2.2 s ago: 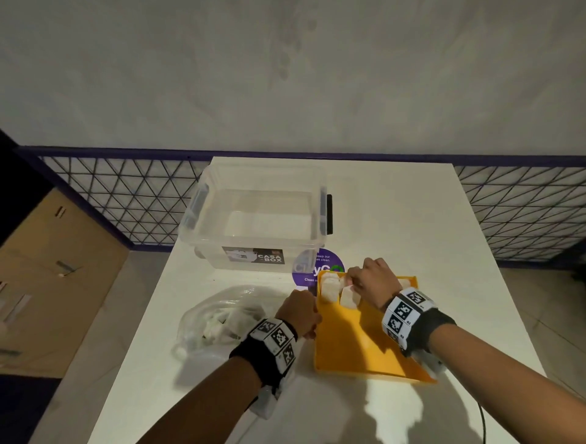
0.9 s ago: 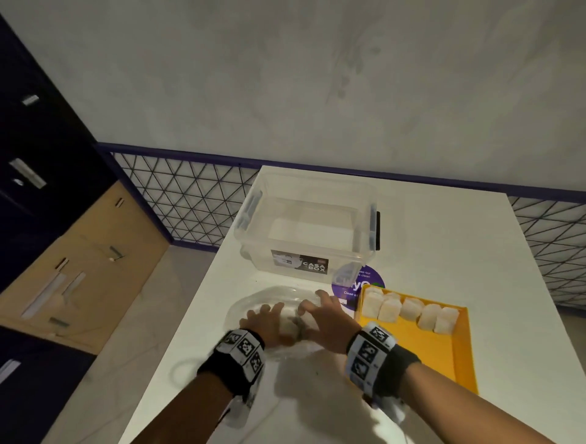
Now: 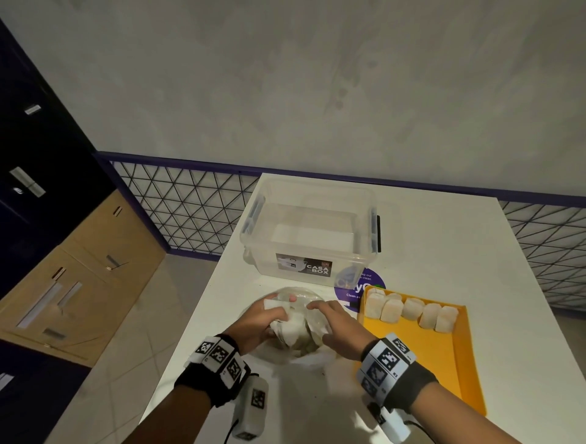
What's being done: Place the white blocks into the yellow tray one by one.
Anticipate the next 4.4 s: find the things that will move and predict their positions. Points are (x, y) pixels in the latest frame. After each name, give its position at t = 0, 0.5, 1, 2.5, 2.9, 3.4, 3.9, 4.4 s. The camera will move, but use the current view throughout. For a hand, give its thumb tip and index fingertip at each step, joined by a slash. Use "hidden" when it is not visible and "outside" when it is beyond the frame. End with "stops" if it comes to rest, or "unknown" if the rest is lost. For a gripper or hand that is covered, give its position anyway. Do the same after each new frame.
white block: hidden hidden hidden (427, 311) (415, 320) (412, 315) (416, 315) (419, 315)
white block: hidden hidden hidden hidden hidden hidden (393, 311) (453, 311)
bunch of white blocks: (293, 322) (284, 301) (296, 305) (346, 316) (363, 325) (362, 329) (371, 310) (366, 317)
left hand: (290, 318)/(297, 300) (284, 292)/(288, 283) (297, 295)/(305, 281) (358, 310)/(357, 297) (374, 329)/(368, 327) (371, 330)/(365, 327) (383, 303)/(381, 296) (384, 304)/(381, 306)
right hand: (323, 335)/(306, 303) (305, 308)/(302, 297) (302, 306)/(304, 303) (436, 303)/(434, 300) (418, 310)/(416, 303) (416, 304)/(411, 294) (399, 312)/(415, 327) (455, 303)/(451, 299)

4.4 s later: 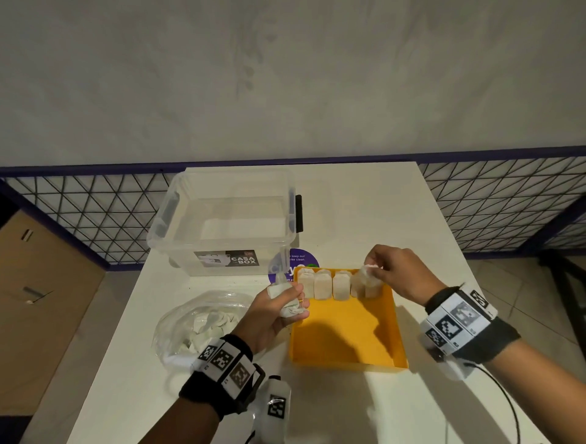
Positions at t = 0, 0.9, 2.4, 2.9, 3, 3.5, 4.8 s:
white block: (369, 276) (358, 292) hidden hidden hidden (354, 293) (354, 293)
white block: hidden hidden (311, 282) (306, 288) (307, 287) (368, 274) hidden
right hand: (370, 268)/(366, 266) (358, 271)/(354, 268) (313, 286)/(316, 276) (306, 284)/(306, 279) (309, 281)/(310, 278) (372, 273)/(367, 269) (347, 272)/(340, 260)

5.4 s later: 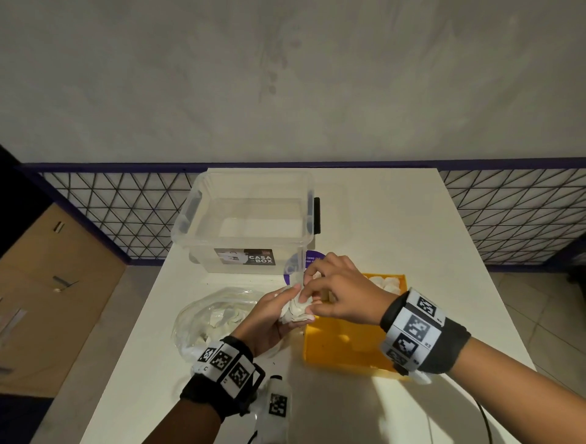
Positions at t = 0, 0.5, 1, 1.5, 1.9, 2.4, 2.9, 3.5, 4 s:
white block: hidden (311, 278) (321, 274) (307, 287) (307, 287) (328, 276) (319, 297) (317, 292) (317, 292)
bunch of white blocks: (297, 305) (298, 304) (295, 305) (299, 307) (299, 310) (282, 313) (275, 314) (281, 310) (286, 312)
left hand: (299, 283)/(316, 288) (300, 283)/(315, 287) (297, 286)/(312, 291) (301, 283)/(315, 287) (300, 285)/(317, 293) (285, 289)/(298, 289) (271, 290)/(289, 290) (285, 293)/(292, 284) (283, 284)/(303, 291)
right hand: (302, 305)/(295, 296) (322, 274)/(321, 271) (334, 265)/(326, 258) (298, 302)/(300, 291) (307, 294)/(306, 291) (332, 266)/(328, 262) (318, 285)/(316, 281) (308, 275)/(302, 267) (306, 289)/(304, 282)

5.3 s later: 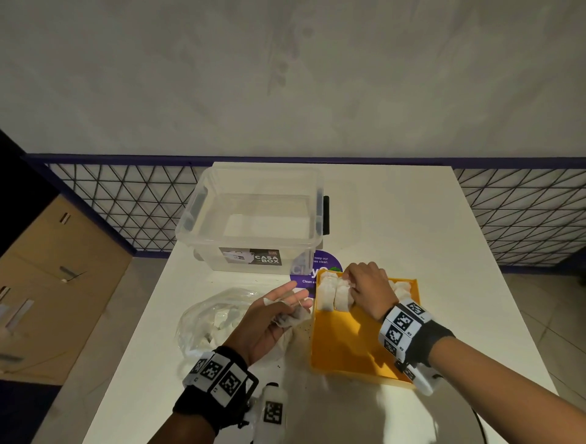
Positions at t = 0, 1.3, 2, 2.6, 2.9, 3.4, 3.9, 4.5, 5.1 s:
white block: hidden (314, 284) (363, 301) stops
white block: hidden hidden (293, 314) (303, 305) (327, 289) (384, 318) (383, 308) stops
clear plastic bag of blocks: (221, 324) (221, 324) (221, 324) (221, 324) (221, 324) (221, 324) (221, 324) (221, 324) (227, 334)
left hand: (292, 304)/(299, 283) (309, 299)/(316, 302) (295, 300)/(298, 303) (296, 269)/(316, 285) (312, 281)/(323, 289) (314, 322)/(312, 318) (312, 319)/(312, 311) (264, 303)/(272, 305) (251, 344)/(245, 313)
right hand: (351, 281)/(344, 273) (322, 280)/(325, 278) (369, 287)/(366, 278) (301, 298)/(314, 304) (335, 284)/(339, 279) (388, 306)/(385, 302) (387, 290)/(383, 286) (304, 299)/(300, 296) (280, 336)/(260, 315)

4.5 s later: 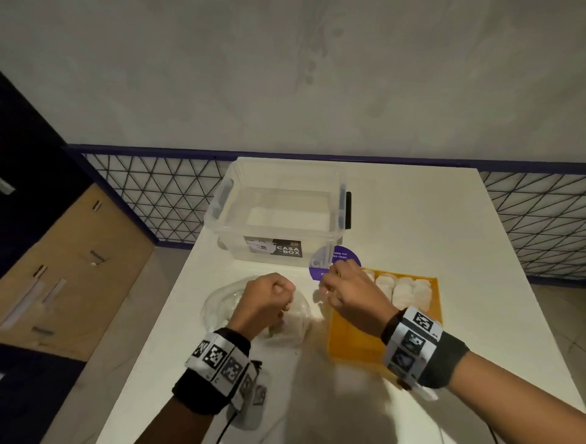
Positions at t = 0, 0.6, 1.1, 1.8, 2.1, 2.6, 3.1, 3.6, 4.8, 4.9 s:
white block: hidden hidden hidden hidden hidden hidden (280, 280) (338, 278) hidden hidden
bunch of white blocks: hidden hidden (268, 318) (261, 308) (252, 310) (245, 315) (232, 328) (242, 320) (294, 298) (295, 298)
clear plastic bag of blocks: (256, 314) (250, 317) (246, 320) (257, 322) (258, 323) (257, 321) (269, 316) stops
left hand: (287, 289)/(294, 292) (270, 330)/(265, 301) (280, 328)/(274, 312) (262, 307)/(265, 294) (253, 298)/(257, 287) (255, 300)/(263, 300) (258, 311)/(266, 305) (273, 306)/(276, 303) (318, 282)/(322, 290) (318, 282)/(324, 290)
right hand: (325, 288)/(321, 285) (299, 323)/(280, 302) (291, 318)/(275, 284) (291, 317)/(277, 282) (293, 317)/(272, 289) (266, 319)/(259, 297) (280, 270)/(278, 269) (343, 266)/(338, 261) (438, 314)/(433, 298) (439, 314)/(433, 296)

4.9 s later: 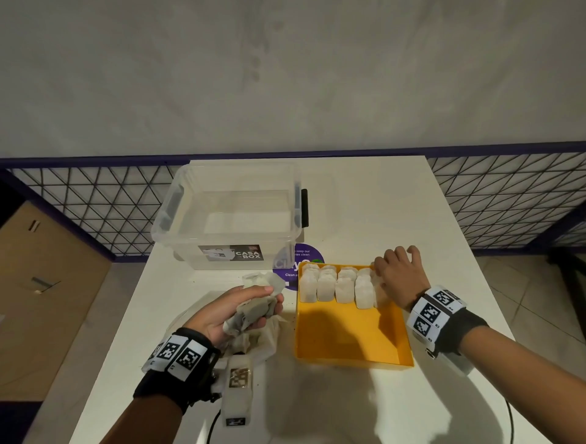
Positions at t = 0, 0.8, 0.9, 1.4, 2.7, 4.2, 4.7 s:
white block: hidden (282, 286) (285, 289) (287, 294) (305, 292) (299, 296) (299, 296)
white block: hidden hidden hidden hidden hidden (248, 288) (274, 270)
bunch of white blocks: (254, 307) (256, 314) (258, 314) (259, 312) (244, 311) (219, 325) (216, 326)
left hand: (276, 287)/(283, 294) (276, 285)/(290, 288) (278, 285)/(289, 287) (282, 285)/(288, 284) (264, 285)/(268, 278) (242, 305)/(241, 299) (232, 294)/(243, 295)
right hand: (399, 300)/(392, 284) (285, 279)/(285, 275) (293, 280)/(291, 275) (285, 286)/(271, 276) (310, 280)/(309, 275) (232, 292)/(233, 278) (271, 268)/(265, 262)

